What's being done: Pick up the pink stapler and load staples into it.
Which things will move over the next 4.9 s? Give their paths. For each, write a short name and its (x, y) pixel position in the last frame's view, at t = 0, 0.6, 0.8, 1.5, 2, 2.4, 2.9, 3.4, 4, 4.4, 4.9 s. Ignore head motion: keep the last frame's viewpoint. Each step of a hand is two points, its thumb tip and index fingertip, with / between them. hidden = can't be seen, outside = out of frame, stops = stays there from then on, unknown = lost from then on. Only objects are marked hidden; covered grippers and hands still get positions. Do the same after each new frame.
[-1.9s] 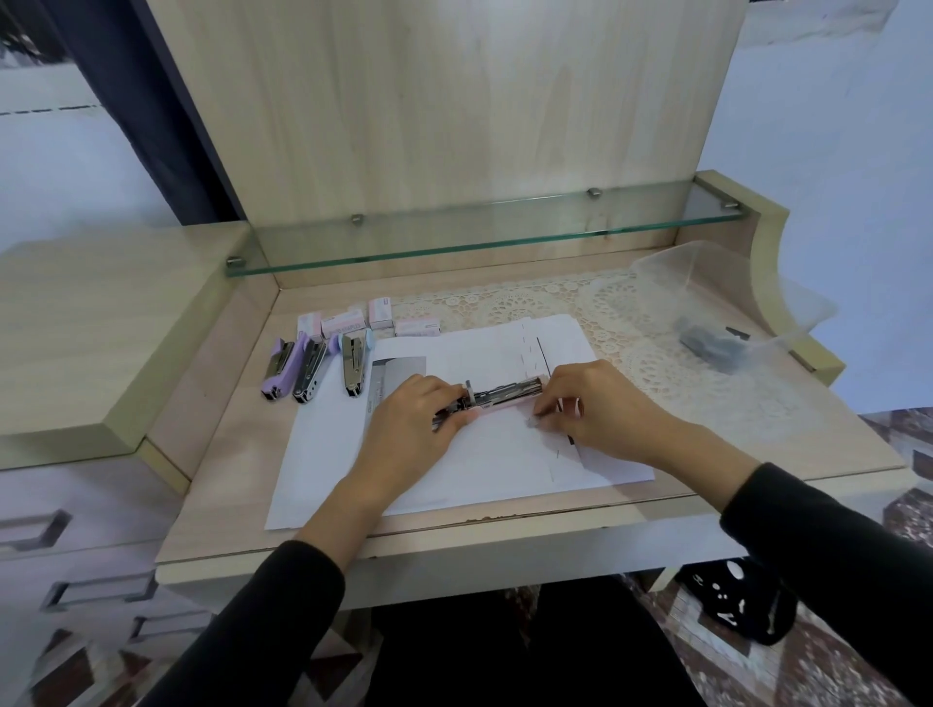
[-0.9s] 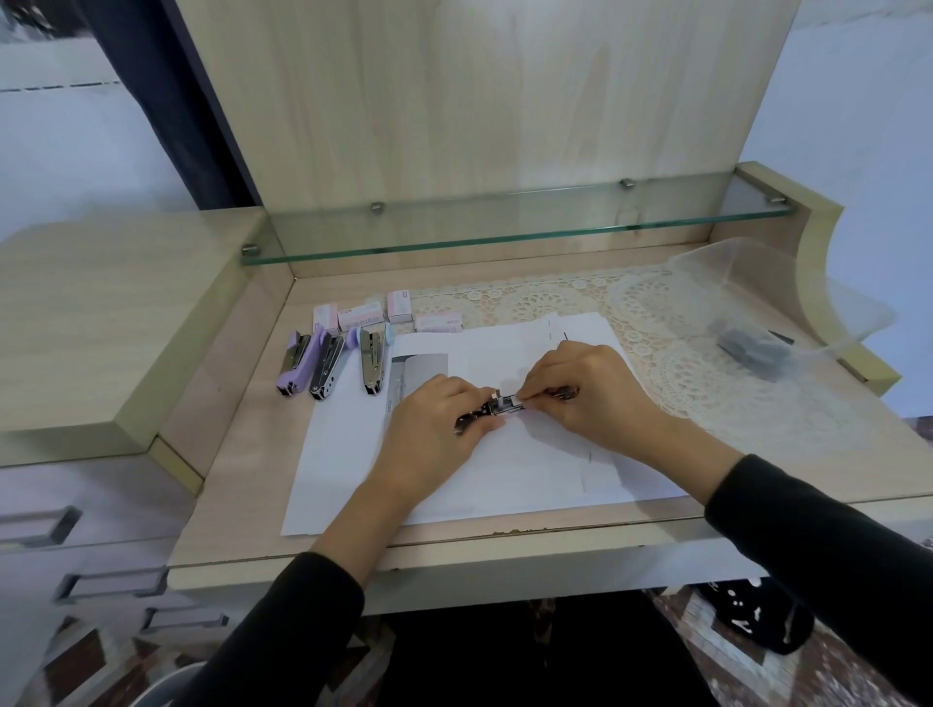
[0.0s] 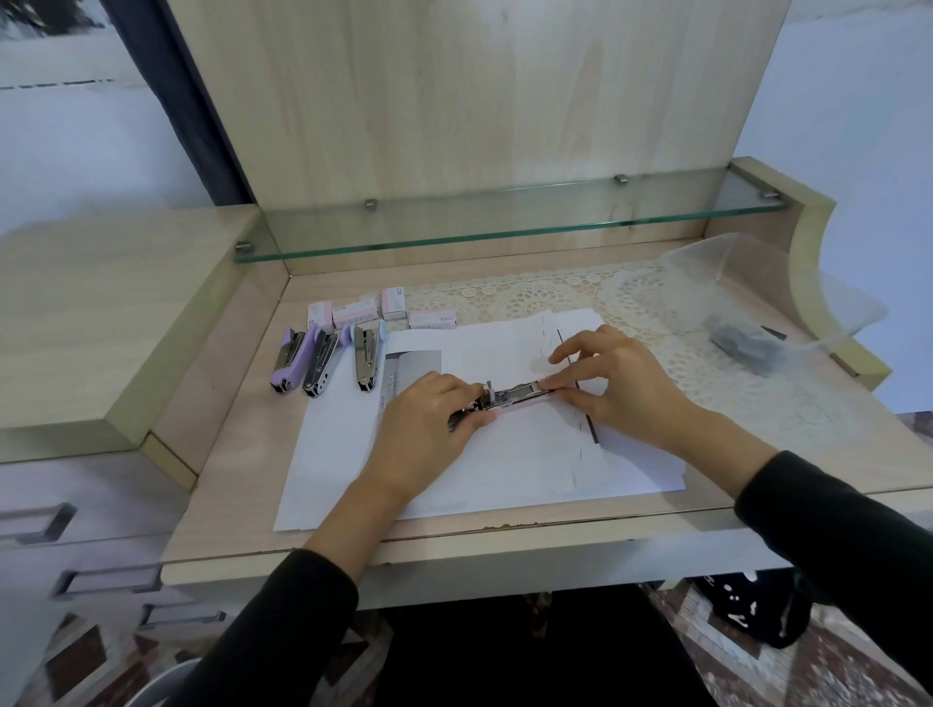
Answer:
pink stapler: (491, 399) (496, 402) (496, 401) (502, 399) (478, 402) (477, 399) (508, 387) (522, 384) (513, 361) (546, 382) (583, 387)
left hand: (493, 405)/(479, 396) (493, 407)/(479, 391) (484, 403)/(485, 380) (480, 401)/(488, 387) (426, 408)/(422, 376) (433, 379)/(426, 340) (511, 409)/(489, 348) (509, 398)/(501, 369) (502, 374)/(517, 345) (519, 374)/(517, 339) (527, 362)/(521, 340)
right hand: (553, 393)/(538, 386) (549, 403)/(541, 378) (543, 408)/(536, 390) (537, 408)/(534, 392) (541, 404)/(536, 375) (540, 398)/(533, 384) (526, 395)/(526, 381) (536, 398)/(531, 367) (544, 354)/(531, 308) (541, 361)/(532, 343) (564, 348)/(568, 340)

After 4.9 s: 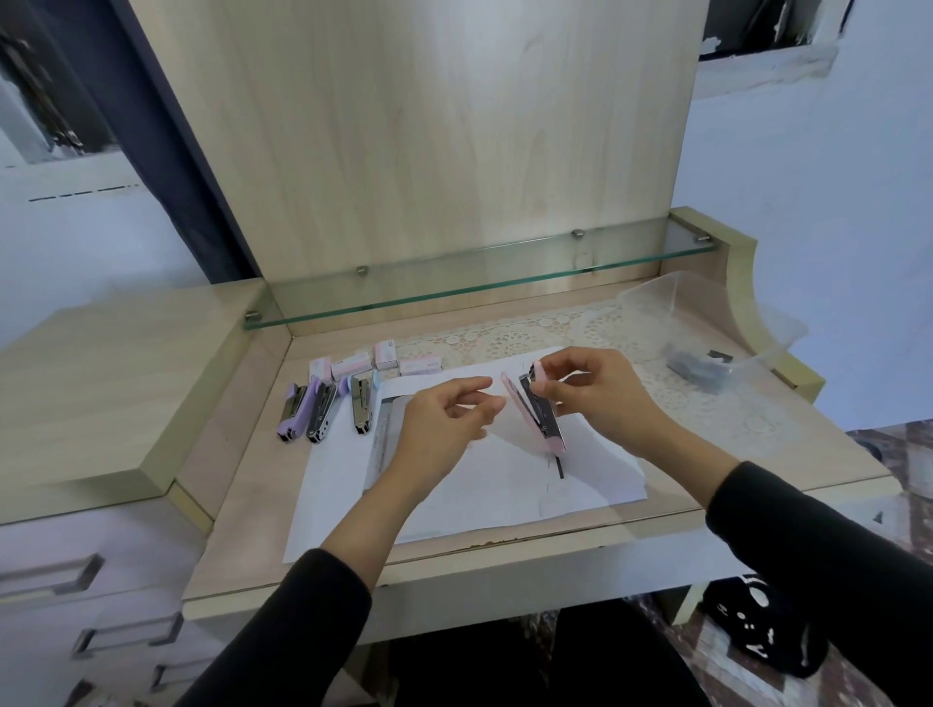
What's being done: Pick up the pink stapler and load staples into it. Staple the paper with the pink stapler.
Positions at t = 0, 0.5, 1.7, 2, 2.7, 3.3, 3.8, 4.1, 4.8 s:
pink stapler: (539, 411) (510, 408) (582, 403) (600, 402) stops
paper with dark printed picture: (478, 455) (478, 455) (469, 434) (440, 436) (440, 444) (440, 457) (446, 452) (446, 449) (445, 445)
left hand: (498, 395)/(493, 377) (495, 400)/(491, 389) (485, 379)/(477, 375) (451, 395)/(436, 373) (458, 417)/(466, 395) (459, 419)/(465, 393) (483, 458)/(467, 400) stops
right hand: (530, 382)/(532, 374) (512, 392)/(505, 369) (519, 400)/(518, 387) (474, 437)/(473, 401) (482, 449)/(474, 417) (487, 497)/(479, 439) (497, 433)/(483, 402) (489, 423)/(481, 389) (478, 417)/(480, 376)

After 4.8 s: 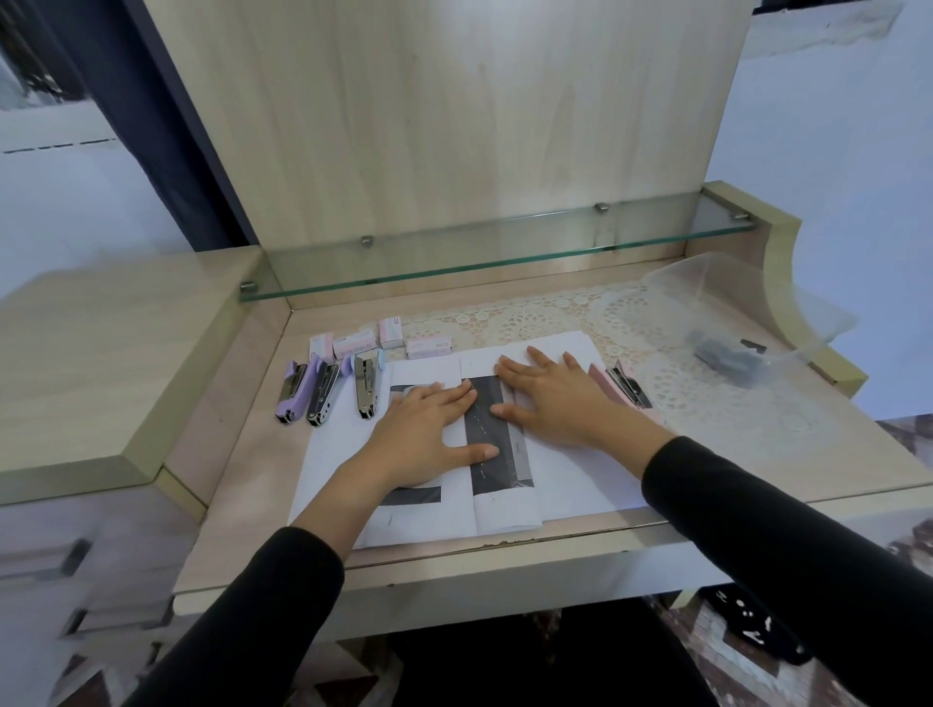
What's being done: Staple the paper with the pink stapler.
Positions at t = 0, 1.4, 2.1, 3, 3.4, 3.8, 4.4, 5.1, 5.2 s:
pink stapler: (627, 388) (606, 356) (562, 334) (535, 329) (530, 331) (528, 333) stops
paper with dark printed picture: (461, 439) (465, 432) (464, 427) (461, 401) (452, 404) (454, 403) (448, 406) stops
left hand: (496, 443)/(479, 381) (498, 393)/(486, 337) (486, 370)/(492, 333) (499, 332)/(508, 301) (493, 334)/(502, 302) (495, 333)/(500, 306) (495, 335)/(499, 309) stops
right hand: (490, 403)/(493, 359) (599, 379)/(602, 343) (545, 333)/(552, 350) (509, 339)/(519, 326) (512, 339)/(515, 336) (507, 344)/(519, 335) (501, 343)/(518, 344) stops

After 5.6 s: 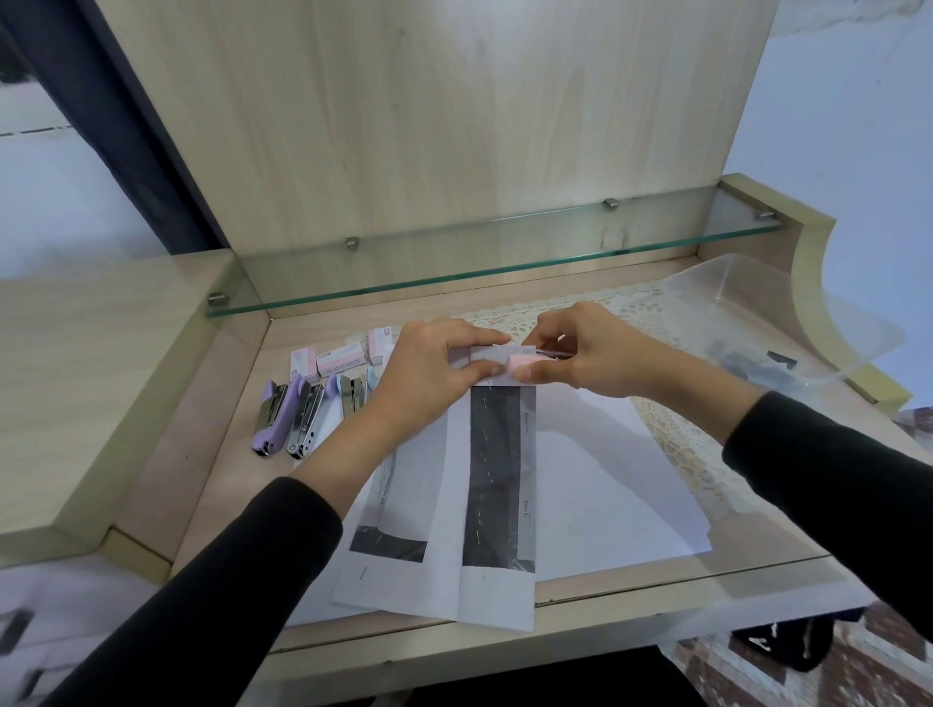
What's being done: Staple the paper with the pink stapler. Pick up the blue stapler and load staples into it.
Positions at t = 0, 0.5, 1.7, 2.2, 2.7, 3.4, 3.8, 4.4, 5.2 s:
pink stapler: (535, 361) (543, 363) (600, 370) (644, 377) stops
blue stapler: (354, 388) (354, 388) (354, 388) (354, 388) (357, 395) (376, 390) (475, 432) (498, 445) (496, 443)
paper with dark printed picture: (453, 478) (452, 474) (494, 520) stops
left hand: (500, 359)/(503, 326) (482, 353)/(490, 326) (427, 368)/(432, 351) (324, 410)/(330, 397) (375, 404)/(336, 420) (363, 409)/(363, 406) (451, 443)/(478, 435) (513, 438)/(513, 413) (491, 418)/(493, 416)
right hand: (507, 367)/(518, 360) (515, 371)/(530, 363) (556, 375)/(554, 334) (509, 466)/(497, 409) (526, 463)/(512, 405) (525, 418)/(519, 385) (508, 432)/(482, 409) (530, 439)/(514, 422) (535, 436)/(542, 425)

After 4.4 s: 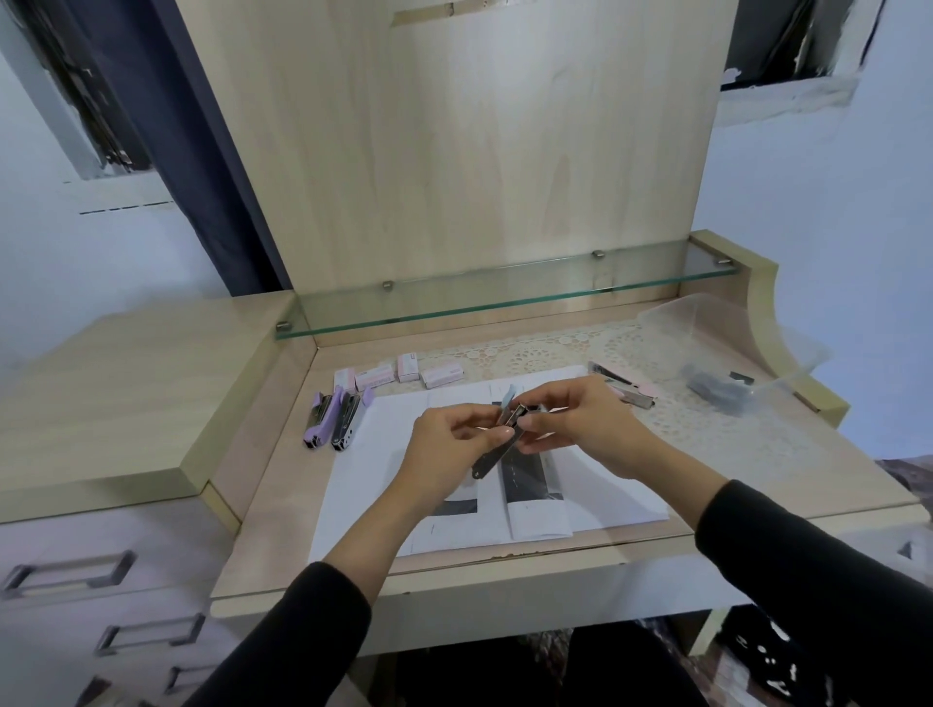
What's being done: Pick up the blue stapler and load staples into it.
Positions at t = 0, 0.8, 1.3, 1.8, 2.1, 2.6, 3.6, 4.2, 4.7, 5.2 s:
blue stapler: (499, 437) (497, 438) (492, 434) (491, 438) (455, 422) (461, 419) (454, 417) (489, 453) (506, 450) (503, 453)
paper with dark printed picture: (493, 485) (493, 485) (493, 485) (493, 485) (493, 485) (518, 468) (495, 453) (500, 472) stops
left hand: (508, 425)/(509, 407) (493, 413)/(494, 410) (501, 412)/(465, 409) (501, 446)/(492, 433) (478, 421)/(471, 400) (449, 416)/(453, 382) (423, 408)/(406, 384) (447, 458)/(440, 441) (504, 453)/(529, 426) (493, 452)/(534, 436)
right hand: (521, 425)/(509, 413) (526, 424)/(532, 416) (541, 422)/(552, 418) (511, 432)/(514, 426) (516, 421)/(501, 395) (502, 442)/(498, 425) (498, 478)/(507, 410) (541, 452)/(532, 438) (554, 449)/(544, 435) (549, 448)/(543, 436)

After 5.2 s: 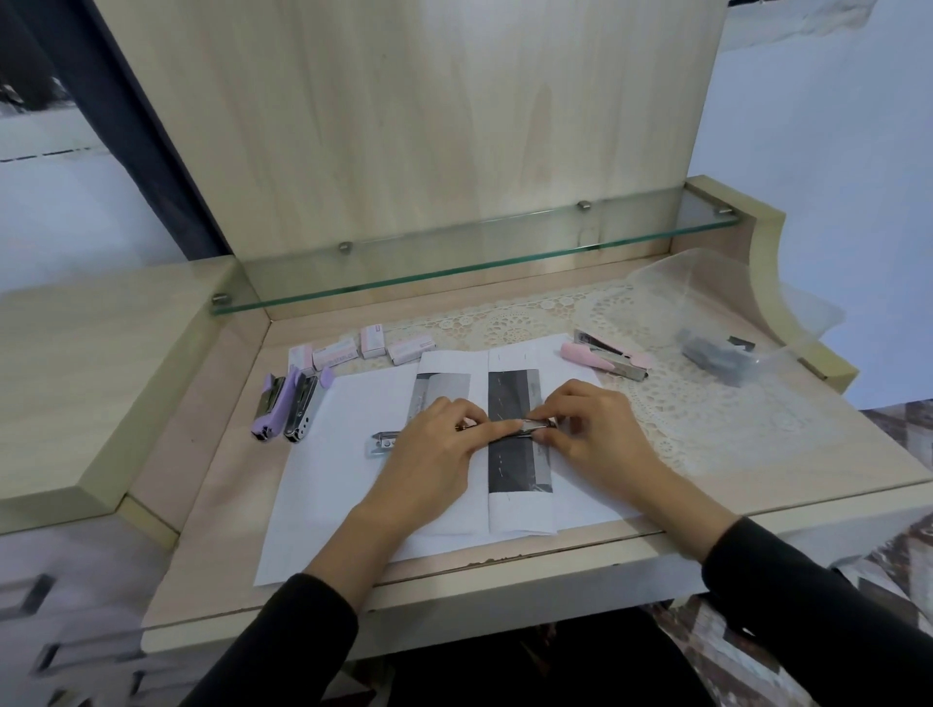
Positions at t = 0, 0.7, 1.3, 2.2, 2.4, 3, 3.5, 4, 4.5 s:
blue stapler: (481, 434) (489, 438) (478, 436) (474, 436) (472, 437) (462, 441) (461, 438) (459, 437) (470, 431)
strip of staples: hidden hidden hidden hidden hidden (484, 437) (482, 434) (476, 430) (517, 407)
left hand: (469, 438)/(515, 418) (488, 438)/(517, 423) (507, 424)/(499, 419) (469, 439)/(458, 434) (473, 444)/(460, 433) (468, 452)/(460, 436) stops
right hand: (532, 431)/(525, 418) (531, 433)/(517, 420) (531, 435)/(520, 420) (533, 435)/(518, 423) (532, 438)/(521, 432) (497, 434)/(492, 427) (490, 424)/(496, 428) (486, 422)/(488, 430) (531, 404)/(535, 412)

